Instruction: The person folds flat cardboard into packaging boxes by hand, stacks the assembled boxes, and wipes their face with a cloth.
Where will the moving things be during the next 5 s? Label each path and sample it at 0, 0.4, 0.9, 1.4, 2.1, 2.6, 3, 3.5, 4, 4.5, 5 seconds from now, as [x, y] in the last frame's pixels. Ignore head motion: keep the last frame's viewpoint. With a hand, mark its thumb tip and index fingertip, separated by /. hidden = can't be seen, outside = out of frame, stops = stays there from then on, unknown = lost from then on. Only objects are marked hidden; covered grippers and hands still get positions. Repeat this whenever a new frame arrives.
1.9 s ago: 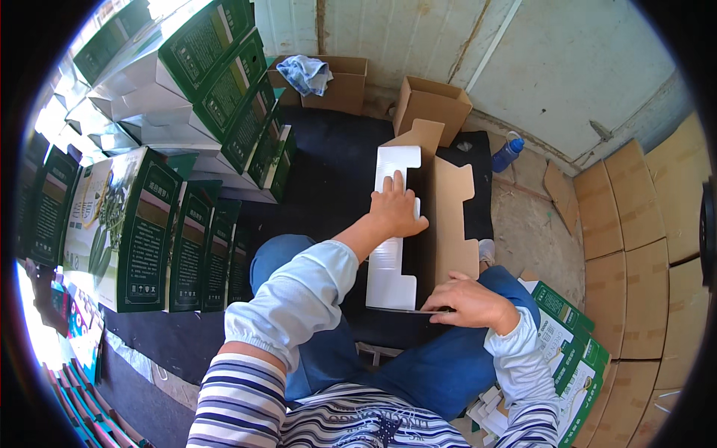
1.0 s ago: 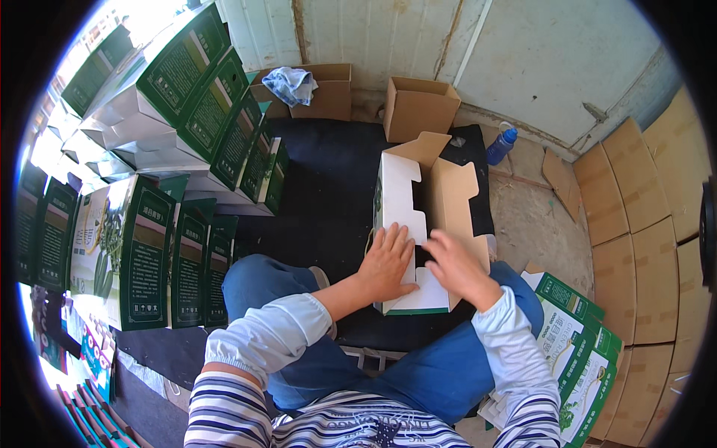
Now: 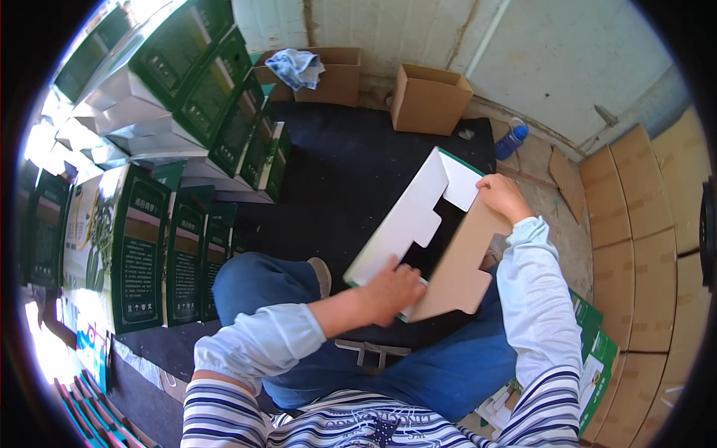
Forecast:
green and white radish packaging box: [429, 235] [432, 241] [423, 224] [413, 224] [417, 224] [410, 261] [416, 175] [407, 235] [404, 260] [403, 261] [398, 260]
left hand: [386, 313]/[417, 284] [400, 299]/[396, 265] [386, 244]/[375, 229] [379, 234]/[379, 195] [392, 247]/[386, 216] [325, 198]/[345, 230] [304, 167]/[324, 159] [322, 202]/[331, 217] [337, 237]/[323, 238] [334, 234]/[321, 235] [340, 243]/[333, 229]
right hand: [484, 185]/[479, 181] [507, 219]/[506, 224] [512, 228]/[504, 241] [471, 235]/[485, 238] [457, 244]/[470, 220] [495, 216]/[479, 235] [520, 208]/[499, 203] [489, 224]/[464, 229] [463, 257]/[473, 257] [468, 258]/[479, 238] [440, 261]/[449, 230]

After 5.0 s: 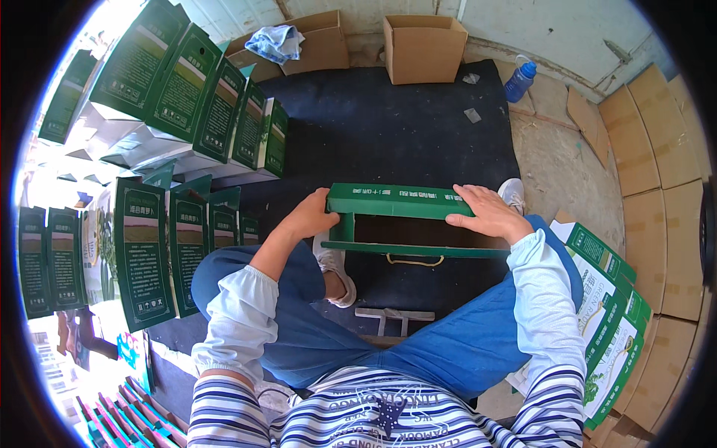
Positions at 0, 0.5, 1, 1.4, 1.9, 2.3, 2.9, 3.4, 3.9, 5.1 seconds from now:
green and white radish packaging box: [408, 221] [407, 221] [407, 224] [409, 221] [417, 221] [417, 221] [413, 225] [415, 224] [420, 222] [84, 199]
left hand: [342, 209]/[335, 195] [343, 210]/[333, 194] [347, 216]/[338, 203] [345, 216]/[337, 202] [341, 218]/[333, 202] [349, 228]/[336, 202] [349, 235]/[334, 202] [348, 233]/[337, 202] [325, 218]/[316, 201] unknown
right hand: [453, 218]/[461, 182] [448, 219]/[452, 182] [445, 220]/[448, 175] [460, 224]/[454, 183] [503, 220]/[511, 230] [498, 239]/[504, 236] [479, 259]/[495, 217] [482, 240]/[496, 237] [504, 250]/[509, 249] [295, 78]/[307, 109]

